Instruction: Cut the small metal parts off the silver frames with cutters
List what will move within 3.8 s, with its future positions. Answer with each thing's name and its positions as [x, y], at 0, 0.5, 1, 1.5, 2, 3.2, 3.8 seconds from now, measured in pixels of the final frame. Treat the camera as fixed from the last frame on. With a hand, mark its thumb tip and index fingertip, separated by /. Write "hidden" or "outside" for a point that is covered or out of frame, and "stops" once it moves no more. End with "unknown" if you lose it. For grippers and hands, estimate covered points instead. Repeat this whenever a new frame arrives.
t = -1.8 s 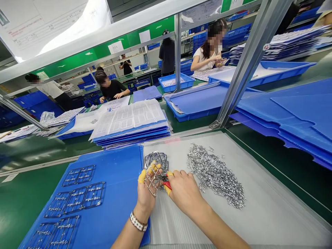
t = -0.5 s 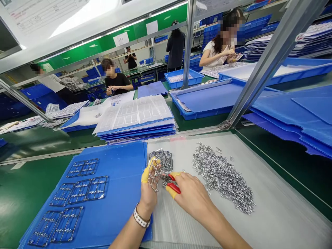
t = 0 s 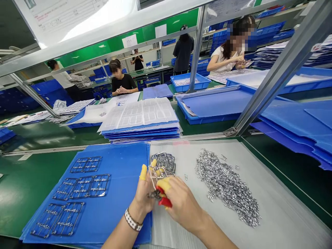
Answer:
red-handled cutters: [161, 198] [167, 185] [166, 186] [173, 185] [173, 183] [175, 192] [171, 194]
silver frame: [157, 179] [157, 185] [158, 184] [160, 186] [162, 185] [160, 181] [162, 182]
left hand: [145, 164]/[158, 159] [154, 168]/[163, 162] [154, 169]/[162, 162] [153, 168]/[164, 164] [157, 170]/[166, 166] [152, 166]/[162, 162] [152, 166]/[161, 162]
right hand: [167, 193]/[157, 189] [168, 186]/[166, 179] [168, 186]/[168, 182] [173, 185]/[174, 180] [178, 183]/[177, 180] [180, 193]/[178, 189] [177, 195]/[174, 190]

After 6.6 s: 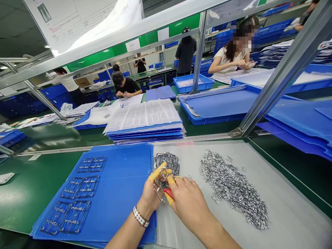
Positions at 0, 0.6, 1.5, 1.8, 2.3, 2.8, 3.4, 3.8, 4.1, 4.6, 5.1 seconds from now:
red-handled cutters: [168, 191] [176, 186] [176, 186] [175, 185] [181, 189] [180, 189] [180, 190] [180, 193] [175, 196] [175, 196] [182, 178]
silver frame: [161, 185] [164, 187] [164, 188] [165, 187] [165, 184] [167, 185] [167, 184] [165, 181] [165, 181] [166, 181] [170, 177]
left hand: [161, 172]/[165, 164] [161, 171]/[168, 166] [163, 171]/[170, 167] [163, 172]/[170, 168] [159, 168]/[167, 163] [161, 170]/[168, 165] [160, 169]/[167, 166] [158, 167]/[165, 163] [158, 167]/[164, 164] [159, 168]/[165, 165] [171, 179]/[170, 163]
right hand: [175, 194]/[169, 180] [178, 185]/[176, 177] [178, 185]/[177, 177] [179, 187]/[177, 179] [182, 189]/[182, 184] [183, 190]/[182, 184] [184, 190]/[182, 185] [182, 193]/[180, 185] [178, 197]/[175, 187] [179, 197]/[176, 188] [174, 179]/[174, 174]

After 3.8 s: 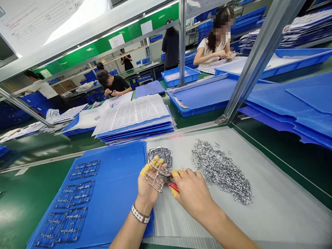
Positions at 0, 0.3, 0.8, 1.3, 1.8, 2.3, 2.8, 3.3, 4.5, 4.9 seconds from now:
red-handled cutters: [173, 185] [169, 188] [168, 188] [173, 170] [154, 201] [156, 201] [161, 178] [162, 180] [171, 175] [172, 175]
silver frame: [156, 176] [156, 176] [157, 175] [161, 171] [157, 167] [151, 175] [153, 177] [154, 178] [160, 180] [160, 180]
left hand: [150, 163]/[157, 158] [150, 163]/[156, 159] [151, 163]/[157, 160] [162, 173]/[160, 157] [141, 161]/[148, 156] [140, 160]/[152, 154] [146, 162]/[156, 156] [147, 164]/[154, 157] [153, 165]/[163, 161] [153, 166]/[163, 161]
right hand: [175, 184]/[173, 177] [171, 188]/[168, 179] [173, 188]/[169, 180] [165, 172]/[165, 167] [160, 189]/[151, 188] [159, 192]/[149, 183] [160, 178]/[160, 171] [160, 179]/[162, 175] [171, 175]/[173, 171] [172, 175]/[173, 172]

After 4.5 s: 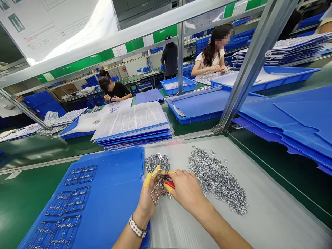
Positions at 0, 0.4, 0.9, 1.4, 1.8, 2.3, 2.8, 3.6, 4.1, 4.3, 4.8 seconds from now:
red-handled cutters: [169, 182] [169, 182] [172, 189] [170, 188] [168, 193] [164, 194] [174, 184] [189, 188] [191, 197] [186, 195] [191, 201]
left hand: [151, 171]/[161, 167] [151, 172]/[161, 168] [147, 169]/[157, 166] [149, 170]/[158, 166] [145, 167]/[155, 163] [146, 170]/[155, 165] [144, 168]/[156, 163] [142, 150]/[145, 142] [144, 173]/[146, 173] [145, 184]/[147, 182] [148, 182]/[147, 184]
right hand: [168, 182]/[171, 178] [170, 183]/[171, 179] [172, 189]/[174, 185] [173, 189]/[173, 185] [169, 193]/[170, 188] [169, 196]/[167, 189] [172, 182]/[168, 176] [182, 187]/[180, 181] [186, 196]/[184, 187] [182, 194]/[179, 187] [186, 201]/[183, 193]

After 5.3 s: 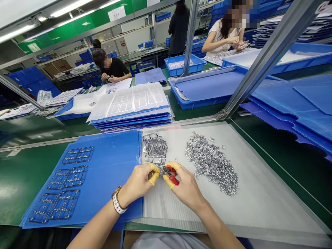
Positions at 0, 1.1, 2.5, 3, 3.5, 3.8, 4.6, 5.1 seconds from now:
red-handled cutters: [172, 175] [175, 163] hidden hidden [167, 179] [156, 166] [151, 168] [153, 168]
silver frame: [76, 176] [76, 176] [76, 176] [77, 167] [136, 160] [145, 166] stops
small metal part: [159, 173] [168, 161] hidden hidden hidden hidden hidden hidden
left hand: [154, 175]/[159, 176] [166, 161]/[165, 161] [103, 178]/[107, 161] [86, 177]/[85, 153] [123, 149]/[137, 142] [138, 151]/[148, 146] [141, 153]/[149, 147] [141, 154]/[150, 147]
right hand: [168, 175]/[165, 167] [166, 162]/[168, 153] unknown

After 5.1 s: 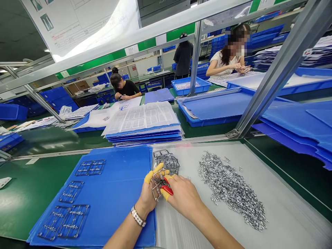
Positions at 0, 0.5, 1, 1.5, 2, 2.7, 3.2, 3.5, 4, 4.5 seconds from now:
red-handled cutters: [166, 187] [168, 189] [172, 184] [178, 188] [174, 191] [169, 194] [170, 194] [180, 178] [158, 211] [166, 191]
silver frame: [159, 184] [159, 185] [161, 187] [160, 185] [160, 184] [158, 181] [158, 180] [167, 186] [158, 182] [158, 185]
left hand: [153, 170]/[161, 164] [153, 170]/[163, 166] [155, 172]/[165, 168] [152, 169]/[165, 167] [153, 169]/[164, 167] [151, 168]/[160, 164] [150, 169]/[159, 164] [172, 190]/[168, 168] [144, 167]/[159, 163] [150, 169]/[161, 164]
right hand: [166, 187]/[167, 185] [170, 188]/[169, 182] [174, 185]/[174, 180] [178, 189]/[179, 185] [178, 191]/[178, 189] [170, 195]/[170, 190] [173, 195]/[173, 192] [171, 174]/[172, 175] [166, 203]/[154, 204] [165, 191]/[166, 186]

